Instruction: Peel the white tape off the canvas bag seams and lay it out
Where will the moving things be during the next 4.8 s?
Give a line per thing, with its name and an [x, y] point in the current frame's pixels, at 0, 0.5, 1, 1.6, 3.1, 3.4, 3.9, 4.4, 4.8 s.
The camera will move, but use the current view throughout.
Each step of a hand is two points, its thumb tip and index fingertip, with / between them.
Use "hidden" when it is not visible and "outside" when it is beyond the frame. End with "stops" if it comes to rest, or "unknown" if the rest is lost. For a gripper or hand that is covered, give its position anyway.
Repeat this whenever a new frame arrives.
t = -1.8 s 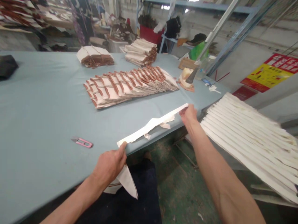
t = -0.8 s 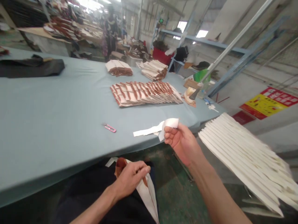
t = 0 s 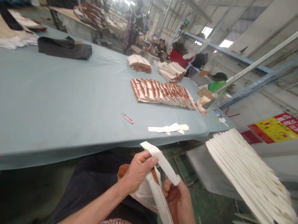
cream canvas piece with brown lining: [148, 192] [142, 189] [141, 193] [128, 189] [136, 179] [134, 176] [133, 172] [132, 171] [130, 169]
single white tape strip: [161, 161] [150, 164] [149, 168] [142, 166] [148, 167] [148, 166] [145, 161] stops
left hand: [160, 158]/[162, 161] [151, 158]/[149, 164] [151, 177]/[142, 191] [121, 167]/[119, 183] [142, 168]/[142, 177] [140, 166]/[141, 176] [136, 162]/[133, 174] [136, 163]/[134, 173] [136, 162]/[133, 171]
right hand: [176, 175]/[169, 190] [157, 178]/[151, 190] [153, 172]/[147, 172] [142, 164]/[136, 174] [145, 167]/[147, 175] [147, 166]/[150, 176] [142, 160]/[146, 169] [140, 159]/[145, 168] [138, 160]/[142, 168]

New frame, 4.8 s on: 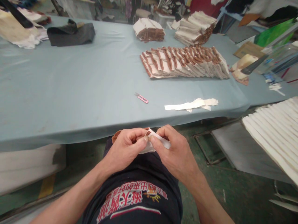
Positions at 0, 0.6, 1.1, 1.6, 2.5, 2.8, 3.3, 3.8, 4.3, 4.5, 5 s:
cream canvas piece with brown lining: [146, 145] [133, 137] [143, 168] [144, 168] [137, 168] [139, 166] [145, 169] [151, 167] [157, 167] [156, 166] [153, 169]
single white tape strip: [161, 139] [158, 159] [156, 180] [156, 173] [146, 177] [144, 176] [153, 179] [158, 177] [163, 175] [162, 174] [162, 185]
left hand: [151, 138]/[150, 147] [146, 140]/[147, 152] [143, 151]/[141, 156] [147, 158]/[143, 165] [138, 152]/[140, 155] [137, 150]/[139, 154] [141, 155]/[144, 160] [144, 154]/[150, 160] [155, 156]/[152, 160] [152, 154]/[154, 156] [151, 167]/[157, 159]
right hand: [154, 137]/[159, 144] [149, 133]/[154, 144] [148, 142]/[155, 148] [164, 140]/[158, 131] [136, 164]/[157, 160] [145, 142]/[154, 159] [149, 152]/[164, 164] [155, 152]/[166, 164] [157, 148]/[160, 162] [160, 147]/[163, 161] [157, 163]/[166, 170]

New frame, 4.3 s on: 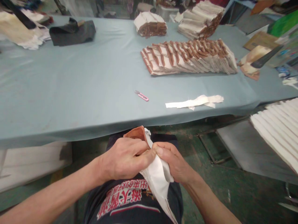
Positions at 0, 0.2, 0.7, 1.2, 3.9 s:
cream canvas piece with brown lining: [153, 167] [152, 166] [147, 170] [143, 170] hidden
single white tape strip: [159, 175] [158, 175] [156, 186] [150, 180] hidden
left hand: [151, 156]/[149, 159] [148, 154]/[151, 155] [146, 168]/[152, 159] [140, 161]/[138, 165] outside
right hand: [153, 148]/[158, 162] [156, 147]/[160, 161] [151, 164]/[162, 170] [151, 159]/[156, 170] [100, 126]/[111, 133]

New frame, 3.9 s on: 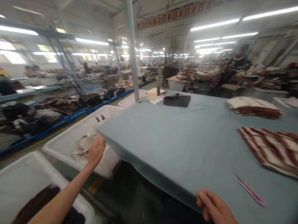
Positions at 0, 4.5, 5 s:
long fanned stack of brown-trimmed canvas pieces: [275, 149] [154, 121] [235, 129]
right hand: [193, 188]/[196, 203] [183, 126]/[185, 122] [206, 185]/[203, 171]

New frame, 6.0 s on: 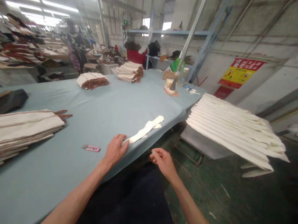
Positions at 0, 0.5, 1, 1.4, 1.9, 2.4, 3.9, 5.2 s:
bunch of white tape strips: [143, 131] [148, 128] [143, 133] [136, 141] [134, 154] [129, 158] [118, 157] [113, 155]
left hand: [128, 142]/[128, 140] [132, 140]/[131, 142] [134, 139]/[131, 144] [123, 145]/[123, 148] [131, 146]/[134, 152] [127, 149]/[136, 150] [119, 165]/[123, 160] [106, 176]/[113, 170]
right hand: [152, 151]/[151, 154] [149, 133]/[147, 135] [143, 131]/[143, 138] [134, 139]/[135, 144] [130, 156]/[128, 161] [127, 167]/[127, 175] [117, 186]/[122, 199] [114, 183]/[119, 188]

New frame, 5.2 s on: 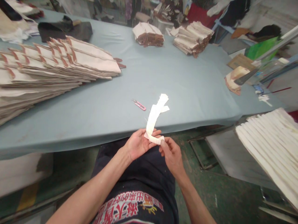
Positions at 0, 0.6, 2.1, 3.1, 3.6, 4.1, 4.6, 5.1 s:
left hand: [148, 130]/[157, 129] [157, 133]/[157, 129] [158, 128]/[159, 133] [149, 133]/[148, 137] [147, 129]/[146, 134] [139, 132]/[139, 136] [146, 137]/[149, 137] [151, 137]/[151, 135]

